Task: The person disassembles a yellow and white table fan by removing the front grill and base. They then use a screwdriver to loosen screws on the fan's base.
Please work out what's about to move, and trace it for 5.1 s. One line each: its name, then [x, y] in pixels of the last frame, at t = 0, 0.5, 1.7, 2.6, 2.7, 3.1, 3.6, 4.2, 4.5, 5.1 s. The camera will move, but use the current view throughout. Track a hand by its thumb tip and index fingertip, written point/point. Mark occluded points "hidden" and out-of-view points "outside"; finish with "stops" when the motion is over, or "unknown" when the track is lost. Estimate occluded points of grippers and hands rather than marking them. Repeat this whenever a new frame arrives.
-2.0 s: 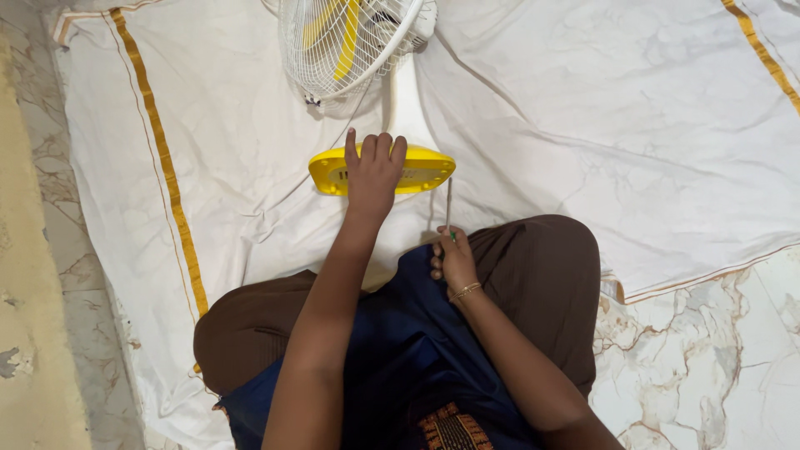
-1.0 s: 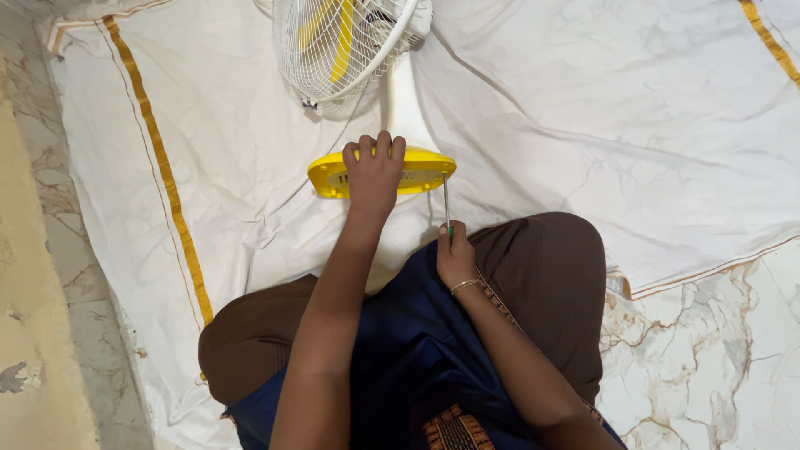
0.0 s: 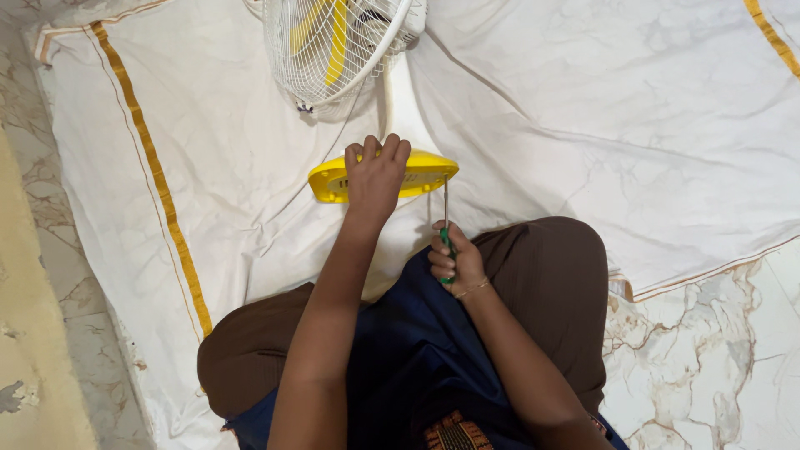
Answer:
left hand: [397, 161]/[399, 154] [397, 162]/[399, 153] [404, 160]/[404, 160] [400, 158]/[407, 130] [397, 171]/[403, 139] [357, 195]/[303, 161] [365, 190]/[309, 171] [361, 189]/[313, 174] [360, 191]/[314, 176] [386, 189]/[347, 171]
right hand: [452, 223]/[438, 228] [436, 238]/[447, 232] [440, 229]/[431, 228] [425, 240]/[421, 237] [425, 239]/[422, 238] [428, 237]/[425, 237] stops

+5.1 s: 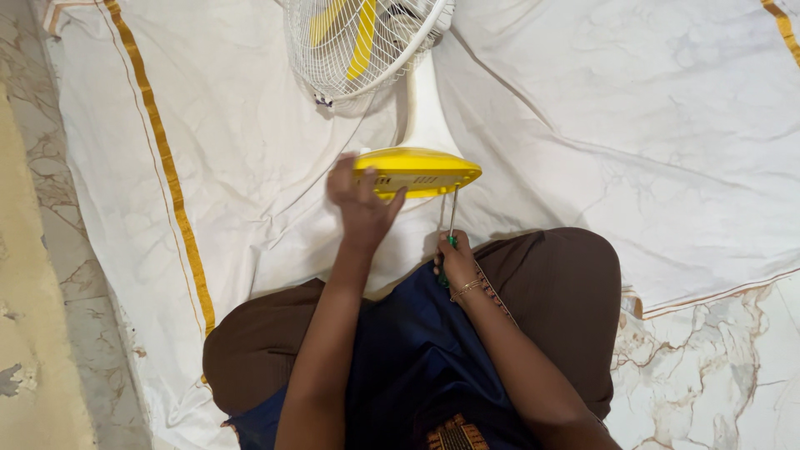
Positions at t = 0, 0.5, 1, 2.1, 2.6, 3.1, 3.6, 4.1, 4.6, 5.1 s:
yellow and white table fan: [415, 90] [415, 87] [416, 85] [427, 90] [421, 91] [424, 93] [411, 87] [394, 78] [371, 43] [374, 22]
green-handled screwdriver: [451, 236] [447, 236] [446, 234] [452, 230] [456, 229] [462, 224] [458, 230] [472, 163] [449, 94] [479, 119]
left hand: [402, 186]/[367, 165] [430, 165]/[435, 147] [429, 168]/[434, 147] [389, 202]/[370, 152] [363, 201]/[345, 169] [346, 191]/[347, 171] [324, 161]/[325, 148] [316, 155]/[316, 142] [387, 188]/[366, 177] [404, 171]/[388, 145]
right hand: [440, 239]/[441, 236] [444, 232]/[437, 230] [450, 229]/[436, 225] [450, 226]/[441, 229] [445, 229]/[447, 228] [461, 223]/[451, 231] [447, 233]/[452, 231] [453, 166]/[472, 151] [436, 103]/[451, 112] [449, 143]/[487, 107]

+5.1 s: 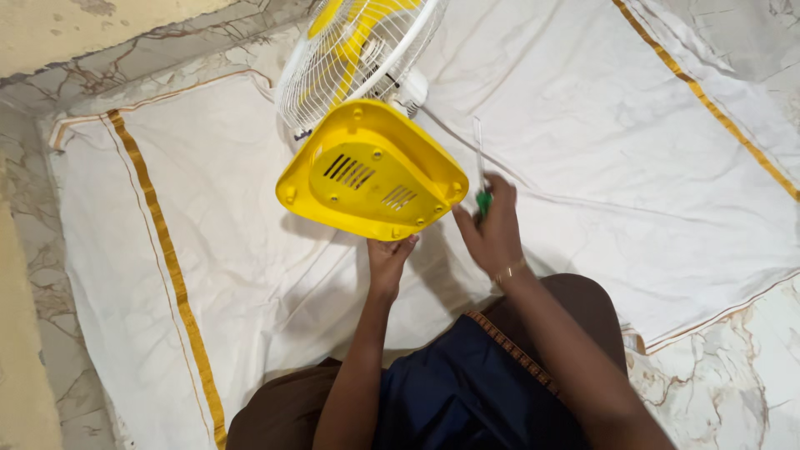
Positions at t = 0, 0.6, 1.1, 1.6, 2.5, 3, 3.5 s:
green-handled screwdriver: [481, 185] [453, 276] [450, 269] [450, 267] [444, 269] [442, 275] [438, 277]
left hand: [415, 236]/[397, 214] [420, 242]/[395, 218] [423, 241]/[398, 216] [422, 239]/[398, 215] [418, 231]/[400, 211] [406, 223]/[398, 217] [412, 223]/[400, 216]
right hand: [458, 208]/[488, 175] [453, 291]/[454, 268] [450, 282]/[451, 260] [449, 279]/[450, 257] [438, 278]/[442, 259] [443, 270]/[436, 261] [441, 271]/[437, 256]

